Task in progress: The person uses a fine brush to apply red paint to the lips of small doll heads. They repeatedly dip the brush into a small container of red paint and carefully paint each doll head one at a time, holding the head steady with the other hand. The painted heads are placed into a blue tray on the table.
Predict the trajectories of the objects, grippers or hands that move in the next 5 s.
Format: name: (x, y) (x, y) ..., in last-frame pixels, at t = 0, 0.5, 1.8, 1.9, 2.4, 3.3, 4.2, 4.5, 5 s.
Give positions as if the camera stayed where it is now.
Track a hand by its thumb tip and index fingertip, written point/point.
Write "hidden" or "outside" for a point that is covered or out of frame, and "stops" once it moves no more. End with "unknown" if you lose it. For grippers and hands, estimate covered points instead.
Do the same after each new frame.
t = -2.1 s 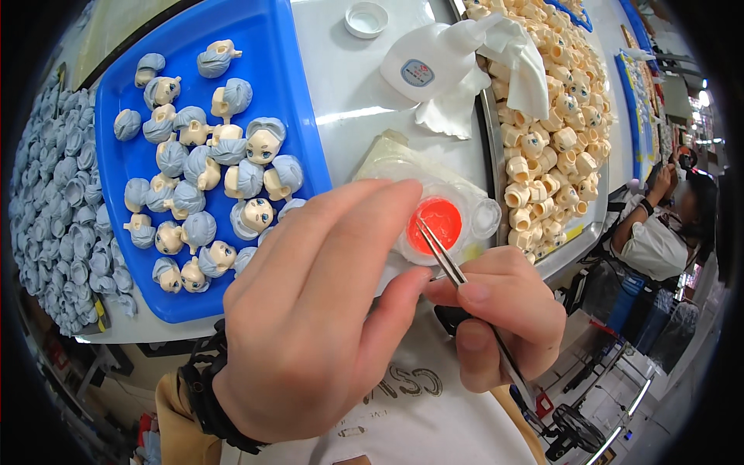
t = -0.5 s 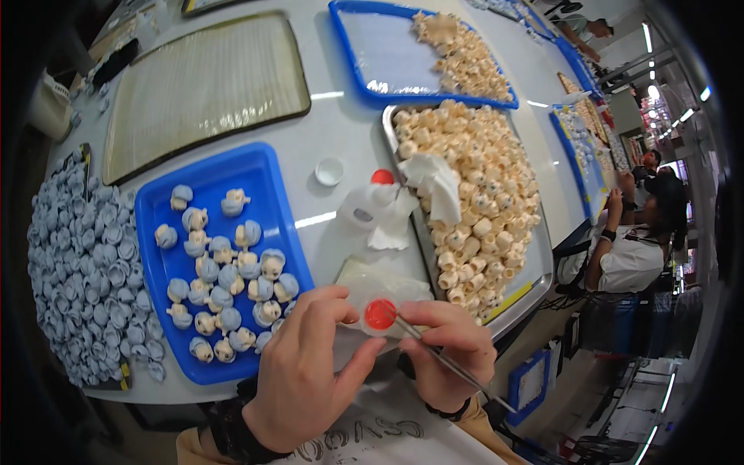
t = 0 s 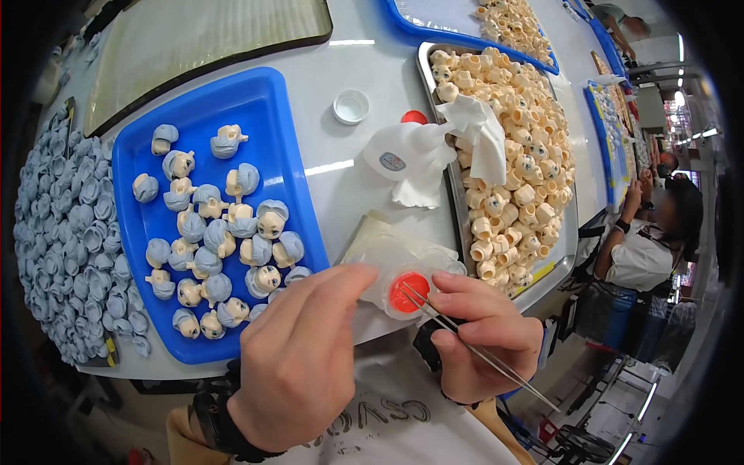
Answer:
left hand: (353, 301)/(359, 291) (343, 308)/(360, 289) (374, 319)/(373, 276) (375, 319)/(374, 275) (373, 318)/(377, 277) (380, 325)/(384, 268) (382, 325)/(384, 270) unknown

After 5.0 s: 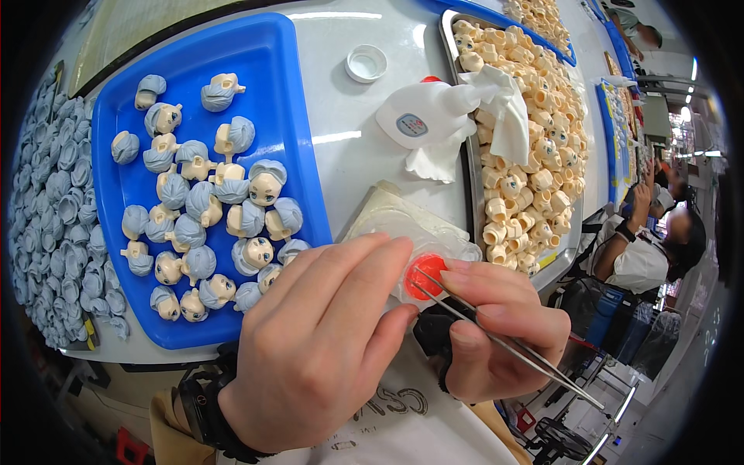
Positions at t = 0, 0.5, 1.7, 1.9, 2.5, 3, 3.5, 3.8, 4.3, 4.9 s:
metal tweezers: (508, 338) (508, 340) (492, 330) (495, 331) (487, 338) (477, 362) (461, 375) (481, 375) (497, 336) (492, 338)
left hand: (389, 310)/(401, 250) (388, 311)/(399, 249) (392, 307)/(404, 245) (392, 307)/(404, 245) (390, 307)/(401, 245) (383, 306)/(405, 247) (384, 305)/(403, 246) (386, 297)/(398, 243) (387, 300)/(404, 232) (394, 309)/(408, 237)
right hand: (420, 324)/(483, 303) (422, 327)/(490, 304) (434, 327)/(482, 308) (431, 325)/(478, 311) (406, 326)/(470, 311) (407, 327)/(440, 321) (412, 327)/(435, 333) (426, 341)/(459, 342) (417, 318)/(479, 308) (458, 329)/(499, 309)

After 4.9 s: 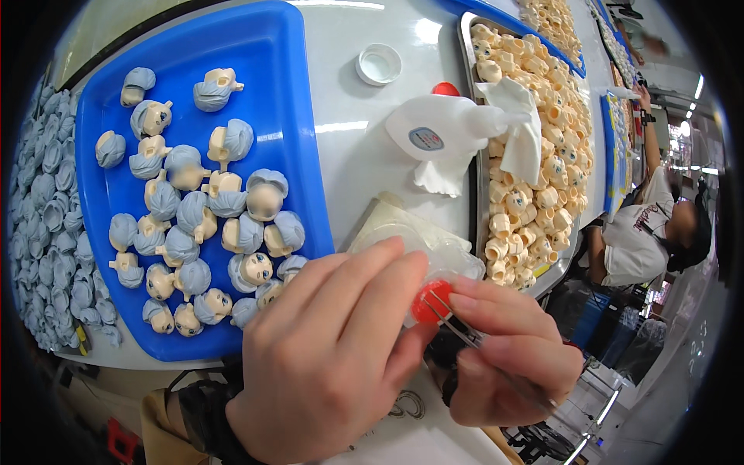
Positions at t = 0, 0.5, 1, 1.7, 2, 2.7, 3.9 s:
metal tweezers: (498, 365) (510, 370) (511, 370) (505, 361) (497, 352) (518, 362) (520, 362)
left hand: (399, 327)/(420, 259) (427, 332)/(412, 269) (402, 321)/(416, 276) (396, 304)/(418, 270) (397, 305)/(417, 270) (381, 308)/(407, 273) unknown
right hand: (465, 354)/(506, 338) (488, 388)/(531, 350) (491, 401)/(529, 359) (460, 393)/(515, 349) (465, 397)/(515, 347) (481, 401)/(524, 342) (492, 411)/(526, 346)

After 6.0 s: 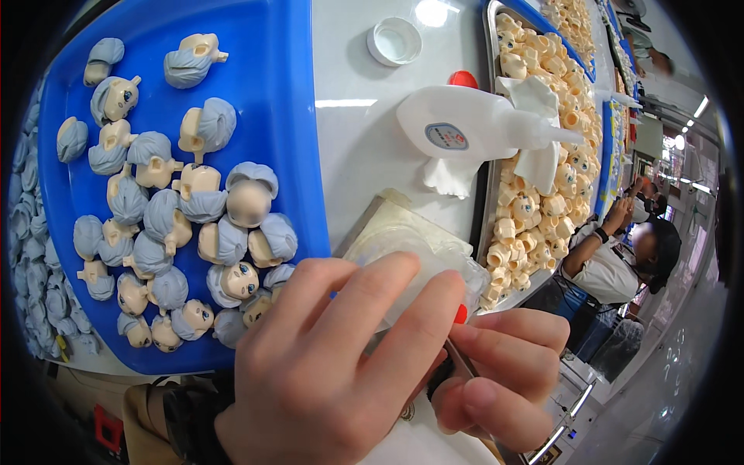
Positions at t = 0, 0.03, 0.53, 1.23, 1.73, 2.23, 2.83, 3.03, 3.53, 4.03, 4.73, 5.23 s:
metal tweezers: (479, 388) (480, 389) (473, 385) (516, 389) (517, 397) (554, 399) (494, 395) (491, 391) (528, 395) (514, 369) (520, 376) (528, 385)
left hand: (390, 312)/(440, 283) (393, 313)/(443, 282) (404, 337)/(442, 283) (411, 349)/(451, 284) (403, 342)/(446, 289) (417, 328)/(453, 288) (412, 339)/(440, 283) (420, 343)/(449, 283) (412, 337)/(445, 285) (406, 337)/(442, 286) (410, 348)/(458, 286) (402, 349)/(441, 294)
right hand: (422, 422)/(482, 386) (421, 424)/(480, 388) (417, 383)/(455, 397) (483, 393)/(524, 376) (461, 375)/(504, 379) (482, 343)/(503, 341) (418, 366)/(465, 359) (413, 374)/(459, 364) (439, 351)/(466, 337) (438, 358)/(463, 340) (501, 379)/(498, 333) (490, 427)/(487, 353)

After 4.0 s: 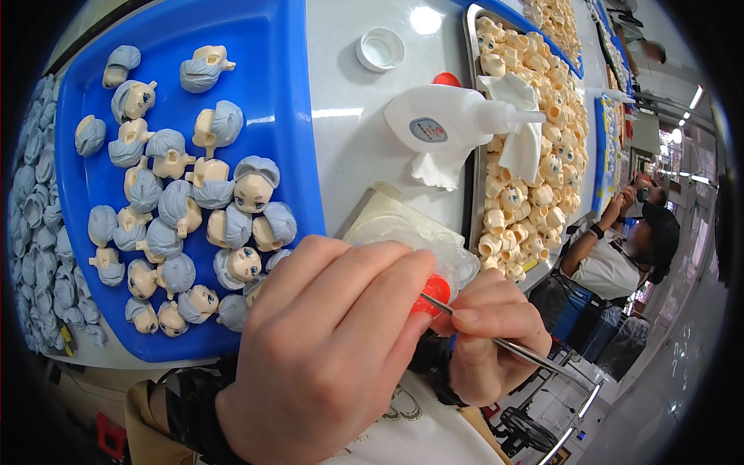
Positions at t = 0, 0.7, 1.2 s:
metal tweezers: (507, 345) (511, 348) (519, 355)
right hand: (431, 339)/(453, 317) (492, 351)/(486, 306) (483, 399)/(476, 326)

